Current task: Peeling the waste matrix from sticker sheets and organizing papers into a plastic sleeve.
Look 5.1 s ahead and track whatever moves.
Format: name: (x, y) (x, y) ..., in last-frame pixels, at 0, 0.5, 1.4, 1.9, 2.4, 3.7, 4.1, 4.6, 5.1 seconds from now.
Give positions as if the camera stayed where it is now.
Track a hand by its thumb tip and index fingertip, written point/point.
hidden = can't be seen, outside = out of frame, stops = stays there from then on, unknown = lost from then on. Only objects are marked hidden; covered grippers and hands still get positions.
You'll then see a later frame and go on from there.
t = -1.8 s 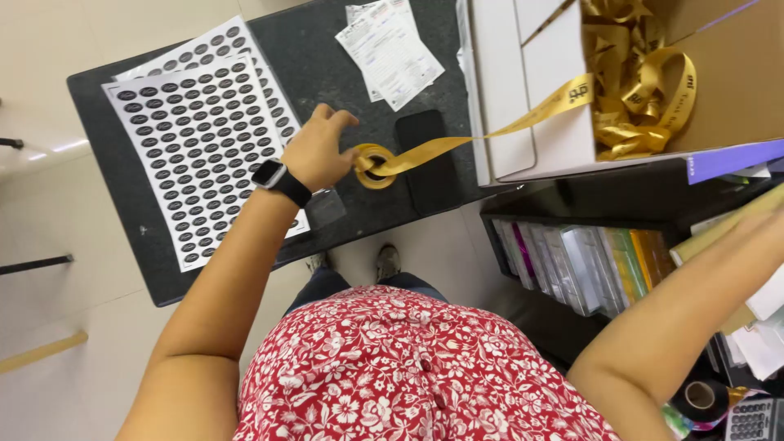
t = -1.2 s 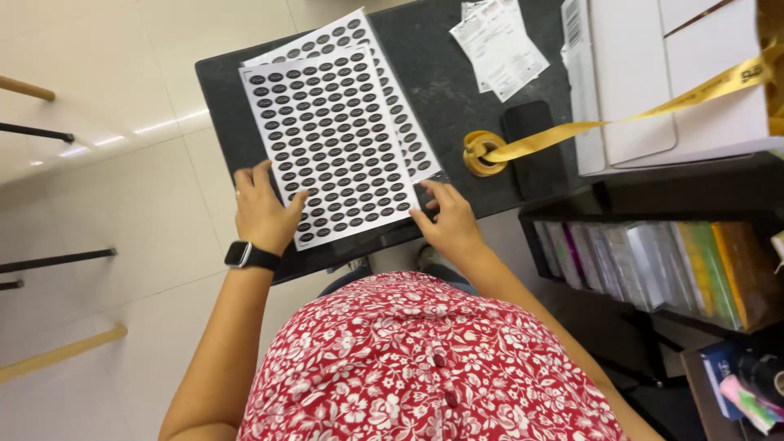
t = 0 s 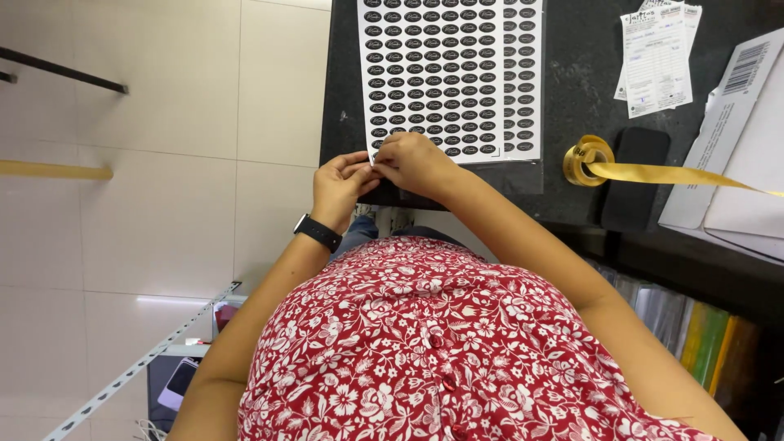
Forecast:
white sheet of black oval stickers: (432, 64) (435, 66) (437, 68) (437, 67) (435, 67) (460, 59) (462, 61) (463, 61) (465, 55)
white waste matrix with oval holes: hidden hidden hidden hidden hidden (410, 125) (415, 120) (420, 120) (443, 100)
left hand: (369, 169)/(366, 154) (372, 170)/(369, 155) (367, 172)/(365, 154) (366, 172)/(365, 156) (373, 165)/(367, 164) (400, 162)/(387, 158) (416, 149)/(397, 141) (417, 151)/(398, 138) (409, 149)/(412, 122)
right hand: (376, 168)/(378, 164) (374, 164)/(372, 158) (376, 166)/(372, 161) (376, 167)/(373, 161) (377, 162)/(379, 158) (428, 111)/(432, 110) (438, 107)/(421, 112) (423, 102)/(429, 110) (458, 79)/(469, 63)

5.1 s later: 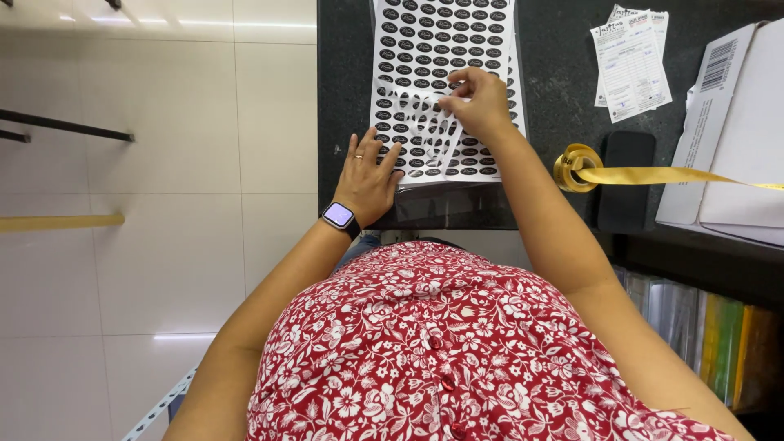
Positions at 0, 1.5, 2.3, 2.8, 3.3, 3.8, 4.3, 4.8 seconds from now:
white sheet of black oval stickers: (442, 80) (461, 112) (462, 115) (462, 118) (462, 121) (464, 125) stops
white waste matrix with oval holes: (428, 121) (451, 142) (443, 148) (448, 150) (440, 154) (432, 170) (445, 165) (460, 161)
left hand: (400, 171)/(400, 146) (439, 197)/(414, 140) (426, 180)/(415, 139) (439, 181)/(413, 140) (431, 196)/(417, 153) (425, 209)/(418, 158) stops
right hand: (440, 101)/(448, 85) (470, 119)/(464, 119) (468, 136)/(452, 148) (475, 134)/(461, 140) (462, 139)/(446, 149) (450, 160)/(431, 165) (469, 154)/(457, 165) (483, 137)/(480, 147)

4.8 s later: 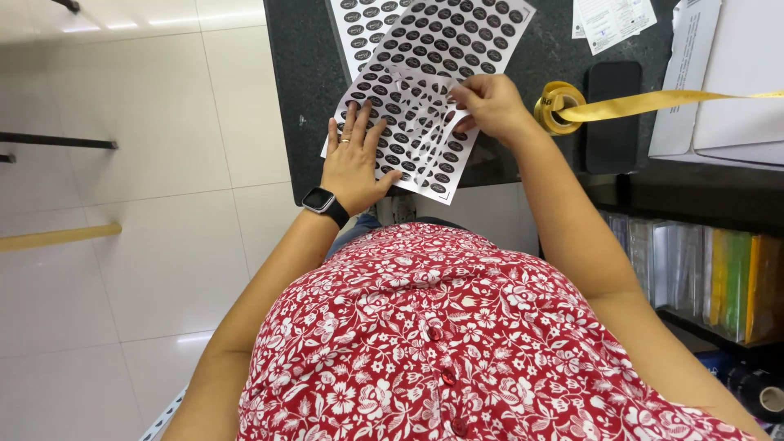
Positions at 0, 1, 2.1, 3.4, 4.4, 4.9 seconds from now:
white waste matrix with oval holes: (430, 119) (426, 108) (440, 117) (439, 108) (440, 112) (458, 98)
left hand: (400, 172)/(385, 120) (389, 170)/(408, 117) (427, 189)/(402, 120) (423, 184)/(422, 148) stops
right hand: (450, 89)/(449, 101) (434, 140)/(438, 89) (461, 148)/(466, 130) (466, 132)/(446, 116) (462, 138)/(434, 113) (489, 109)/(472, 92)

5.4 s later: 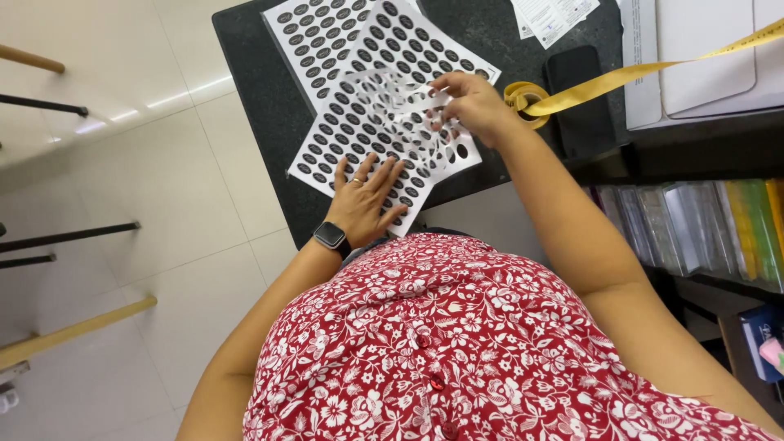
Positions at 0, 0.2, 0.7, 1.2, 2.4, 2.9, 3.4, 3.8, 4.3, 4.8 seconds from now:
white waste matrix with oval holes: (414, 116) (400, 115) (404, 112) (421, 96) (420, 106) (415, 111) (410, 109) (409, 106) (423, 97) (423, 95)
left hand: (406, 205)/(403, 162) (404, 193)/(391, 162) (401, 171)/(378, 134) (401, 171)/(372, 124) (398, 151)/(401, 135) (399, 152)/(399, 142) (396, 160)/(399, 143) (399, 172)/(398, 144) (396, 173)/(396, 145) (398, 174)/(405, 144)
right hand: (447, 116)/(428, 95) (432, 119)/(414, 105) (417, 94)/(412, 100) (450, 77)/(439, 84) (428, 79)/(438, 96) (429, 86)/(453, 99) (430, 85)/(432, 99) (430, 84)/(435, 100) (443, 72)/(448, 86) (452, 71)/(467, 88)

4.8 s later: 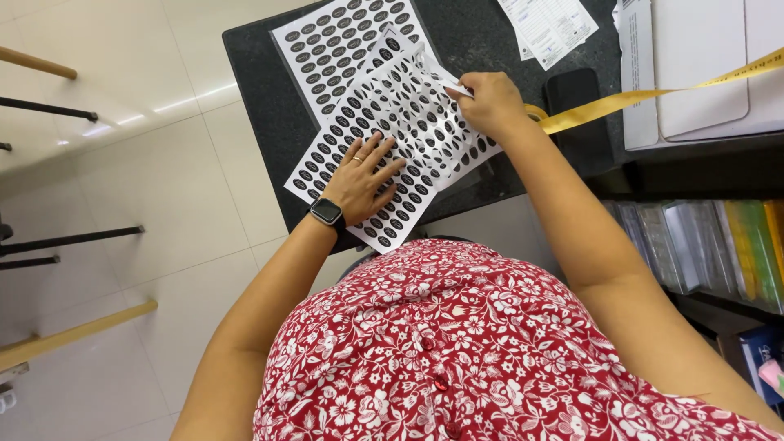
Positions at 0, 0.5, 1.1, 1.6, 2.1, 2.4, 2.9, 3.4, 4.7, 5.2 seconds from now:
white waste matrix with oval holes: (425, 113) (433, 114) (441, 110) (451, 114) (471, 107) (470, 109) (442, 115) (432, 114) (451, 109) (444, 111)
left hand: (399, 189)/(407, 160) (398, 190)/(408, 155) (406, 168)/(395, 148) (404, 154)/(377, 123) (406, 156)/(385, 102) (408, 158)/(385, 105) (405, 170)/(424, 154) (403, 182)/(421, 161) (412, 191)/(419, 161) (415, 193)/(419, 155)
right hand: (453, 91)/(468, 108) (464, 90)/(470, 106) (471, 84)/(483, 105) (487, 86)/(489, 104) (512, 83)/(520, 99) (512, 84)/(522, 103) (473, 96)/(479, 109) (463, 92)/(466, 103) (485, 81)/(494, 95) (481, 84)/(486, 94)

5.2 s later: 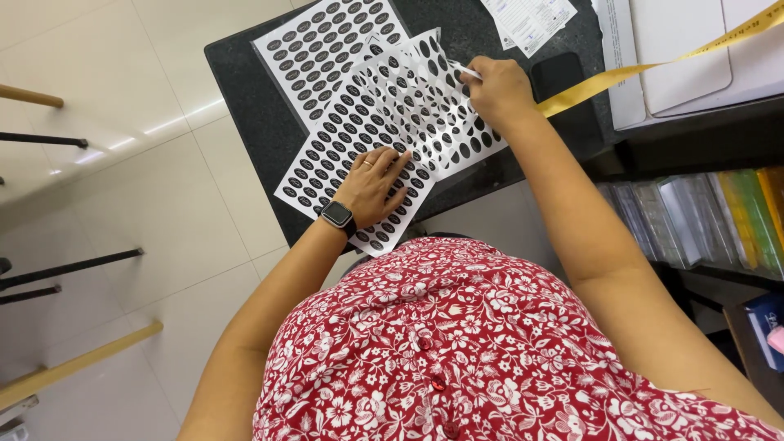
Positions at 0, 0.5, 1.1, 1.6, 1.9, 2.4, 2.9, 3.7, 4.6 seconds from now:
white sheet of black oval stickers: (374, 145) (376, 145) (372, 145) (373, 145) (372, 145) (361, 155) stops
white waste matrix with oval holes: (431, 104) (437, 104) (447, 92) (459, 83) (455, 79) (453, 77) (462, 64) (467, 64) (491, 74)
left hand: (409, 189)/(410, 151) (408, 191)/(410, 153) (407, 190)/(412, 155) (425, 187)/(413, 159) (423, 187)/(426, 148) (410, 200)/(412, 160) (410, 200)/(412, 161) (394, 138)/(368, 91) (393, 140)/(365, 90)
right hand: (466, 74)/(472, 84) (473, 73)/(478, 89) (480, 53)/(492, 68) (491, 46)/(509, 61) (489, 34)/(512, 45) (476, 24)/(504, 33) (493, 1)/(517, 8) (505, 6)/(513, 13) (568, 30)/(569, 38)

